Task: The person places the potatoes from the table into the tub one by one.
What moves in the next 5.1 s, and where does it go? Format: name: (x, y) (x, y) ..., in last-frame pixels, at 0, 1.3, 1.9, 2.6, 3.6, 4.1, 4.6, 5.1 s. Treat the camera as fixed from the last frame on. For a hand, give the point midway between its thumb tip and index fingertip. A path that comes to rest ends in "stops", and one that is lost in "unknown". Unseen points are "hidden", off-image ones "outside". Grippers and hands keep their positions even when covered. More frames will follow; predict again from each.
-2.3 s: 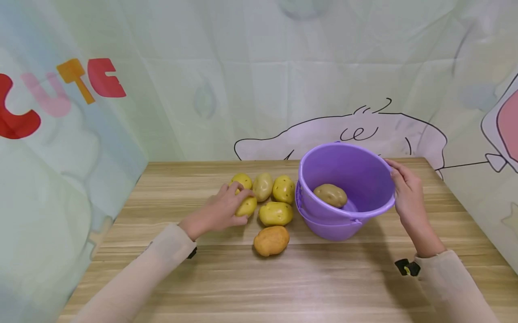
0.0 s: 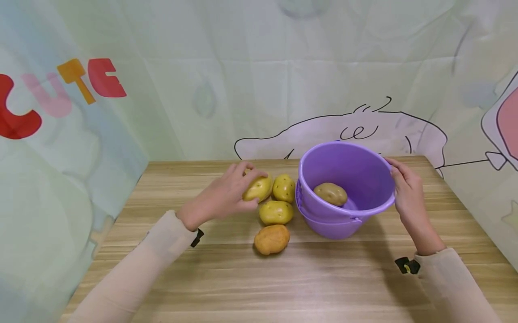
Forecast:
yellow potato: (257, 188) (270, 176) (279, 173) (294, 168) (314, 165) (324, 167) (331, 172) (330, 183)
left hand: (253, 187) (265, 176) (275, 172) (290, 168) (309, 167) (319, 167) (326, 174) (325, 174)

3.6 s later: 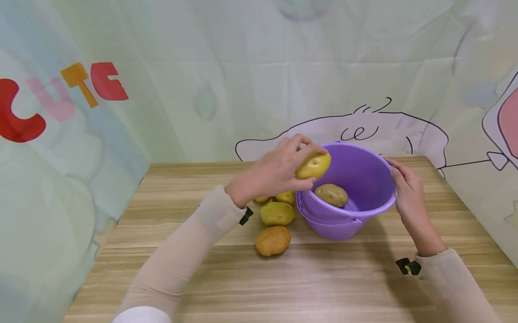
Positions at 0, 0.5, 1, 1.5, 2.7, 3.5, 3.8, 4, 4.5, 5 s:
yellow potato: (313, 166) (323, 167) (331, 173) (329, 184) (323, 200) stops
left hand: (308, 167) (319, 168) (325, 175) (325, 175) (309, 168) (294, 164) (283, 162) (278, 162) (264, 163) (257, 165)

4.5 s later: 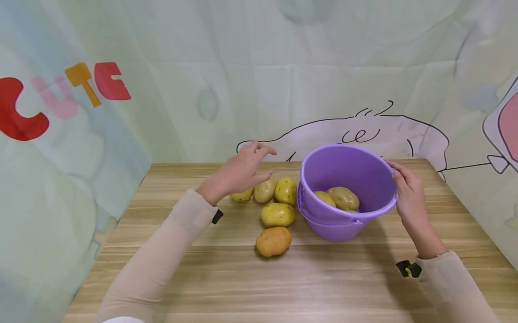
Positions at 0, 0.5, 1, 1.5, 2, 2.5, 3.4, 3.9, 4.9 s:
left hand: (265, 163) (257, 166) (252, 170) (248, 176) (244, 181) (244, 184) stops

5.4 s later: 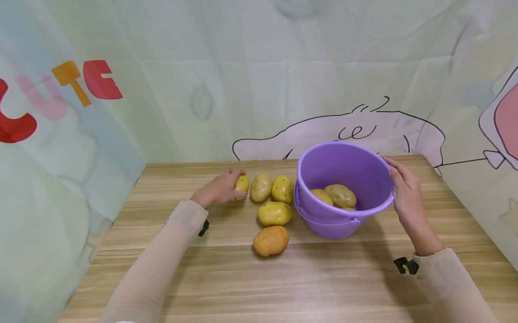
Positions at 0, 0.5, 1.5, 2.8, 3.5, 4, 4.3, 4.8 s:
yellow potato with dark spots: (240, 185) (242, 185) (251, 187) (267, 192) (275, 185) (284, 176) (293, 170) (305, 168)
left hand: (237, 182) (239, 183) (248, 186) (265, 192) (273, 184) (280, 175) (291, 169) (303, 166)

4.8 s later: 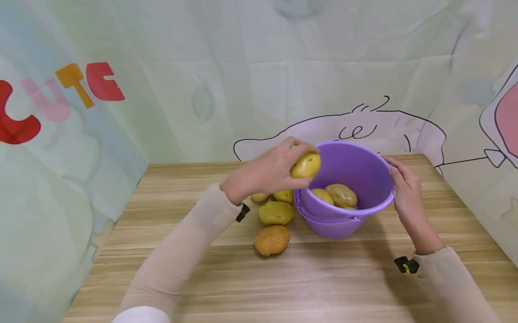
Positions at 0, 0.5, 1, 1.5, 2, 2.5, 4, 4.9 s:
yellow potato with dark spots: (305, 167) (315, 167) (324, 167) (327, 170) (319, 194) stops
left hand: (303, 166) (314, 167) (323, 167) (325, 171) (323, 169) (314, 165) (269, 162) (259, 172)

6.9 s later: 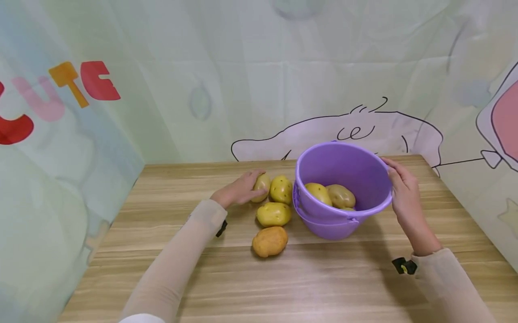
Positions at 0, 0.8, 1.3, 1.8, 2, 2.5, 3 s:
pale tan potato: (261, 188) (258, 187) (256, 184) (256, 179) (257, 176) (264, 172) (268, 170)
left hand: (256, 179) (254, 180) (253, 178) (253, 174) (254, 173) (260, 171) (264, 169)

